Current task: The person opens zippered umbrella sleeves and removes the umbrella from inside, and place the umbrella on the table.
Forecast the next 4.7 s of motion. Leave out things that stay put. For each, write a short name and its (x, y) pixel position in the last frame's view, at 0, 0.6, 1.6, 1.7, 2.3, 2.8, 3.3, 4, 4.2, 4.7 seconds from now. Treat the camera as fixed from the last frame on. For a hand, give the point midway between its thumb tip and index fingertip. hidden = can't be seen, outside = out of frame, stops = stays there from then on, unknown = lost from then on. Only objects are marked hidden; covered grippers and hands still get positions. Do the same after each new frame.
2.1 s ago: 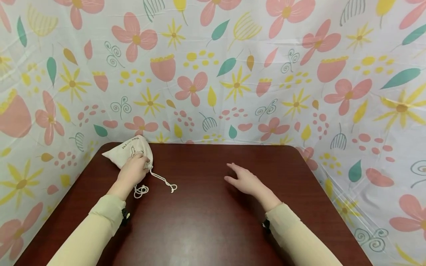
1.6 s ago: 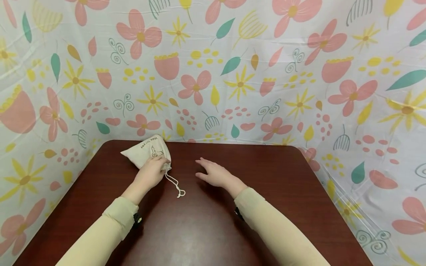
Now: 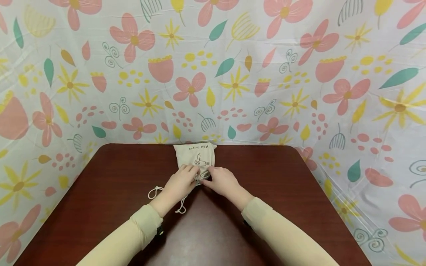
cream drawstring cloth bag: (195, 158) (204, 160) stops

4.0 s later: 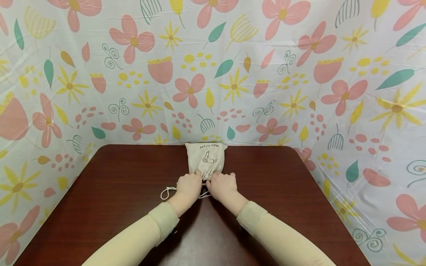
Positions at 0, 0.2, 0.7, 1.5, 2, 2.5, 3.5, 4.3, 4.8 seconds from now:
right hand: (219, 181) (219, 181) (219, 181) (220, 179) (221, 180) (223, 180) (226, 179) (230, 181) (235, 182)

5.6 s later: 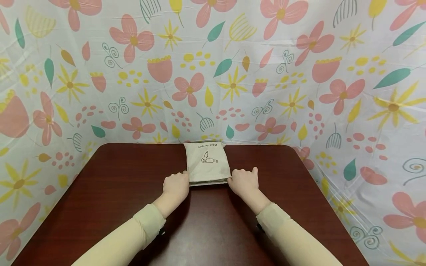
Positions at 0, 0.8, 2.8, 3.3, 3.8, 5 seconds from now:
cream drawstring cloth bag: (207, 162) (207, 163) (205, 174) (204, 173) (203, 174) (196, 177)
left hand: (192, 181) (193, 187) (201, 163) (199, 163) (198, 163) (182, 164)

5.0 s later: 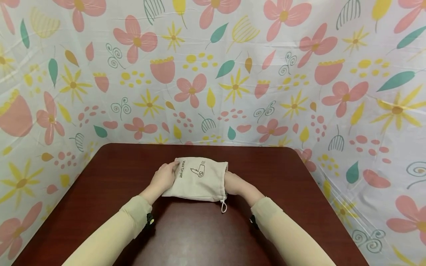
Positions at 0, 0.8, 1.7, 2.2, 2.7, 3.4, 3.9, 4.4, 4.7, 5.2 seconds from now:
left hand: (184, 165) (182, 168) (183, 174) (181, 174) (184, 176) (186, 182) unknown
right hand: (221, 178) (231, 182) (233, 182) (234, 180) (234, 180) (233, 181) (234, 183) (236, 184) (237, 186) (238, 188)

